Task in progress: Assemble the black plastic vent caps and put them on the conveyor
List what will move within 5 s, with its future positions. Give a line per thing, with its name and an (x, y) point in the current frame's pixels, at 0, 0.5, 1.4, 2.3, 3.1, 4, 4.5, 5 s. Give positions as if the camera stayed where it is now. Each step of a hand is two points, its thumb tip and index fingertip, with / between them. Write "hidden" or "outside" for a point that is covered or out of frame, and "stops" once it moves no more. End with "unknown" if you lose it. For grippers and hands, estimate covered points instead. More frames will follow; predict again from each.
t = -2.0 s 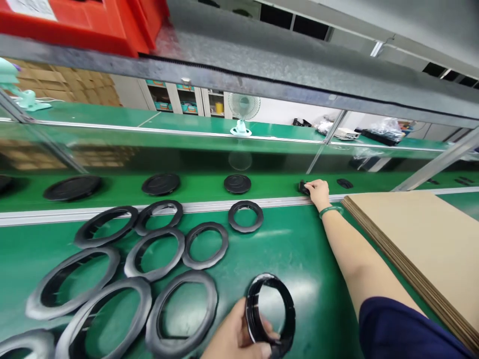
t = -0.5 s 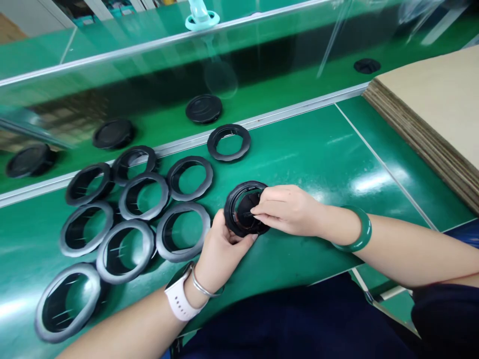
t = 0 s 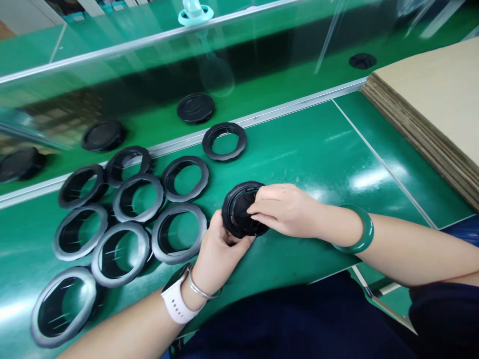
black plastic vent ring: (245, 209) (246, 210) (246, 210) (246, 211) (246, 213) (248, 210) (250, 215) (250, 218)
black plastic vent disc: (246, 208) (246, 209) (246, 210) (248, 211) (247, 213) (248, 210) (250, 217) (250, 219)
left hand: (254, 234)/(238, 214) (252, 235)/(236, 216) (253, 236)/(236, 217) (253, 235)/(238, 219) (254, 236)/(238, 219) (255, 236)/(234, 211) (248, 227)/(236, 208) (245, 224)/(238, 211)
right hand: (254, 214)/(251, 214) (255, 213)/(245, 211) (255, 216)/(250, 217) (254, 215)/(250, 217) (254, 216)/(248, 216) (254, 193)/(250, 187) (252, 201)/(256, 200) (254, 227)/(248, 205)

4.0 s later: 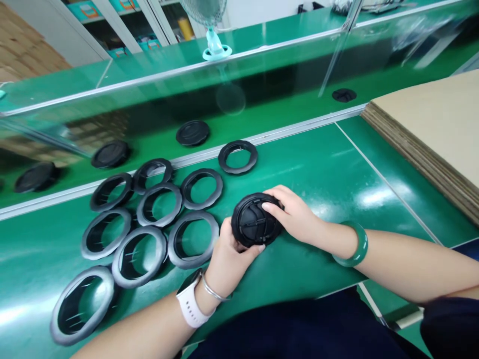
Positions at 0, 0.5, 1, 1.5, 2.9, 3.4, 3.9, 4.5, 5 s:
black plastic vent ring: (257, 220) (257, 227) (258, 230) (258, 232) (248, 114) stops
black plastic vent disc: (257, 220) (257, 229) (258, 231) (258, 233) (249, 113) stops
black plastic vent ring: (238, 157) (238, 157) (238, 157) (238, 157) (267, 216) (263, 220) (260, 225) (253, 217) (251, 220)
black plastic vent disc: (344, 95) (344, 95) (344, 95) (344, 95) (344, 95) (320, 96) (308, 102) (251, 233) (259, 215)
left hand: (265, 245)/(245, 220) (258, 235)/(246, 218) (256, 233)/(249, 220) (253, 232)/(248, 219) (252, 247)/(263, 237) unknown
right hand: (265, 204)/(261, 198) (262, 211)/(266, 210) (264, 236)/(259, 214) (260, 234)/(258, 214) (272, 139)/(268, 138) (319, 100)/(317, 99) (307, 101)/(305, 106) (258, 223)/(255, 221) (261, 224)/(259, 227)

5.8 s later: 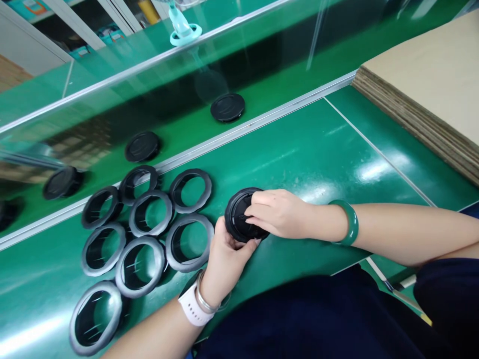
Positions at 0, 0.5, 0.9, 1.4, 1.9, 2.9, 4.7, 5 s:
black plastic vent ring: (248, 215) (249, 216) (250, 217) (247, 216) (251, 225) (253, 229) hidden (261, 96)
black plastic vent disc: (249, 214) (250, 215) (250, 216) (246, 218) (248, 227) (252, 231) hidden (260, 94)
left hand: (259, 236)/(240, 216) (260, 237)/(240, 216) (260, 240)/(241, 221) (260, 238)/(240, 217) (251, 232)/(238, 215) (248, 229)/(244, 222) unknown
right hand: (248, 220)/(250, 217) (249, 222)/(252, 219) (253, 221)/(250, 219) (250, 217)/(239, 204) (250, 208)/(249, 205) (257, 230)/(249, 213) unknown

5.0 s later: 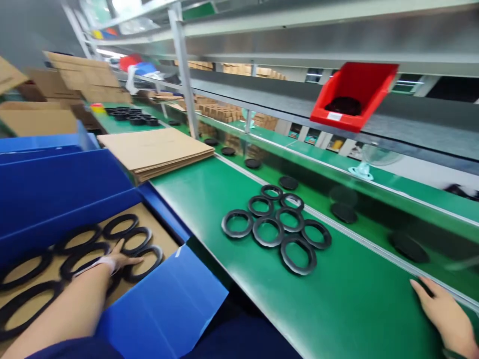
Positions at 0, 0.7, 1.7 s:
black plastic vent ring: (260, 206) (260, 206) (309, 248)
black plastic vent ring: (272, 191) (272, 191) (328, 231)
black plastic vent ring: (290, 219) (290, 219) (354, 285)
black plastic vent ring: (268, 231) (268, 231) (304, 289)
black plastic vent ring: (298, 254) (298, 254) (355, 351)

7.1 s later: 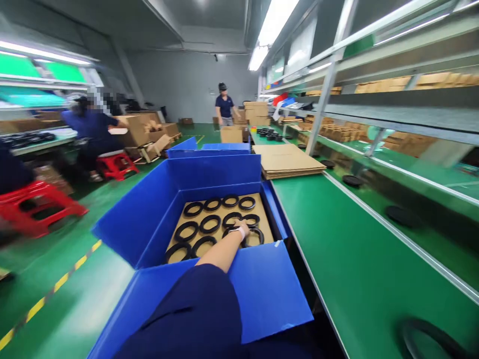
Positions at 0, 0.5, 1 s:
bunch of black plastic rings: hidden (280, 196) (380, 247)

